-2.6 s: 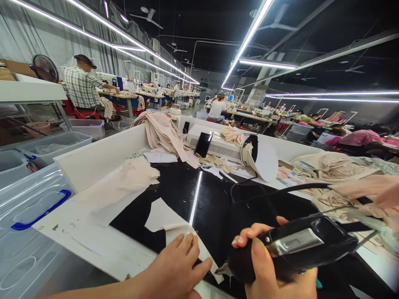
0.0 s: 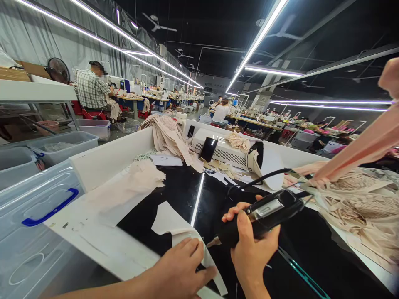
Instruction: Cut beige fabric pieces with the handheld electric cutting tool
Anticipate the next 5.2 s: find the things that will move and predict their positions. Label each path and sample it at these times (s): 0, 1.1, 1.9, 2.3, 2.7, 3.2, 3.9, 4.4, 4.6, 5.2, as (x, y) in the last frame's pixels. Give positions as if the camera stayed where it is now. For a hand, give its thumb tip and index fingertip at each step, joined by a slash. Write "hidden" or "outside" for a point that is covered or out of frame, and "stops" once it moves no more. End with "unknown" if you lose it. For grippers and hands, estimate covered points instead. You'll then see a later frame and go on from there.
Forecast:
black handheld electric cutter: (262, 218) (285, 242) (280, 243) (284, 244) (286, 246) (284, 238) (271, 226) (273, 236) (274, 238) (273, 231)
beige fabric piece: (186, 237) (186, 246) (183, 240) (185, 236) (185, 238) (185, 238) (188, 240) (190, 260) (197, 276) (193, 279)
left hand: outside/(215, 268) (180, 260)/(181, 255) (201, 272)/(202, 278) (201, 270)/(199, 270) (198, 269)/(203, 270) (198, 270)/(204, 272) (197, 271)/(204, 273) (201, 292)/(205, 277) (203, 288)/(200, 275) (191, 287)/(197, 270)
right hand: (238, 207)/(259, 195) (252, 230)/(271, 216) (248, 233)/(269, 220) (249, 233)/(268, 219) (251, 233)/(270, 219) (248, 225)/(269, 214) (238, 215)/(260, 205) (239, 226)/(259, 214) (239, 229)/(259, 215) (239, 221)/(259, 209)

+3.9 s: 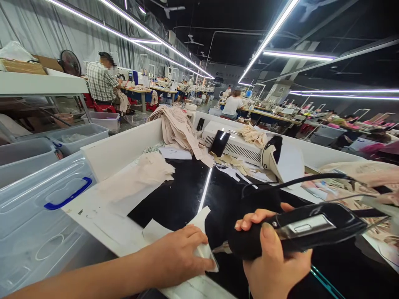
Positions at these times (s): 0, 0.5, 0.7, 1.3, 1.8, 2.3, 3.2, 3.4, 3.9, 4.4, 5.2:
black handheld electric cutter: (298, 231) (302, 243) (303, 246) (302, 238) (286, 226) (292, 235) (286, 236) (285, 233) (272, 227) (265, 214) (305, 207)
beige fabric piece: (197, 234) (198, 254) (206, 270) (202, 273) (200, 262) (206, 271) (196, 272) (195, 271) (196, 271) stops
left hand: (206, 266)/(214, 268) (210, 287)/(215, 272) (212, 283)/(209, 270) (200, 280)/(206, 265) (204, 280)/(208, 266) (207, 279)/(205, 264) (190, 271)/(202, 260) (189, 273)/(202, 260) (190, 273)/(201, 260) (191, 273)/(202, 259) (195, 249)/(201, 250)
right hand: (257, 215)/(283, 206) (259, 228)/(283, 216) (258, 231)/(283, 217) (259, 223)/(283, 211) (248, 214)/(273, 201) (249, 223)/(273, 208) (247, 225)/(271, 213) (247, 222)/(269, 211) (240, 215)/(262, 205) (236, 203)/(258, 195) (261, 208)/(277, 201)

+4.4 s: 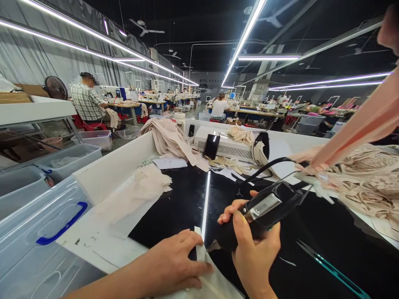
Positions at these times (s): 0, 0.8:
black handheld electric cutter: (261, 213) (296, 199)
left hand: (202, 288)/(211, 270) (202, 260)/(209, 261)
right hand: (233, 206)/(251, 195) (258, 207)/(272, 197)

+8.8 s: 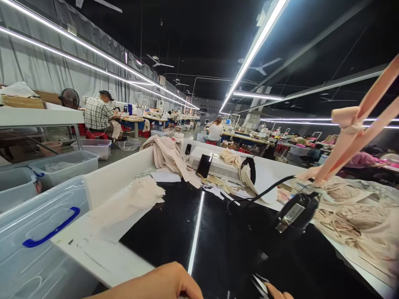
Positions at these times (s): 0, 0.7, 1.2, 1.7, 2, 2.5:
beige fabric piece: hidden (203, 267) (198, 198) (198, 205) stops
left hand: outside (198, 273)/(193, 282) (188, 189)/(190, 192) (179, 199)/(185, 198) (188, 206)/(189, 198) (192, 207)/(192, 195)

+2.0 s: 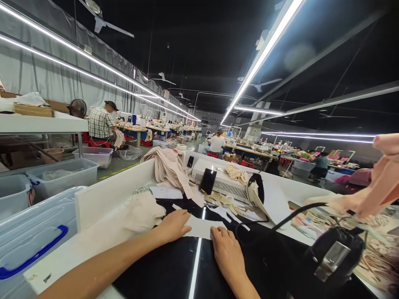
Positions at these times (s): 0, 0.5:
right hand: (219, 237)/(212, 229) (218, 236)/(220, 233)

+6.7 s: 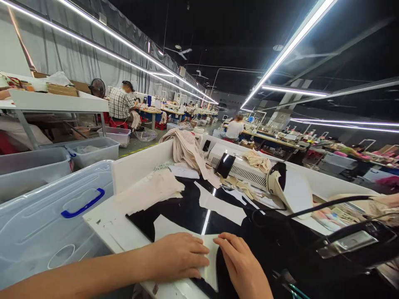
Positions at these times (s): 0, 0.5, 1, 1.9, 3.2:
black handheld electric cutter: (346, 249) (346, 249) (332, 254) (298, 265) (288, 263)
left hand: (202, 280)/(208, 266) (200, 279)/(207, 270) (214, 295)/(208, 291) (213, 285)/(213, 291) (211, 293)/(214, 283)

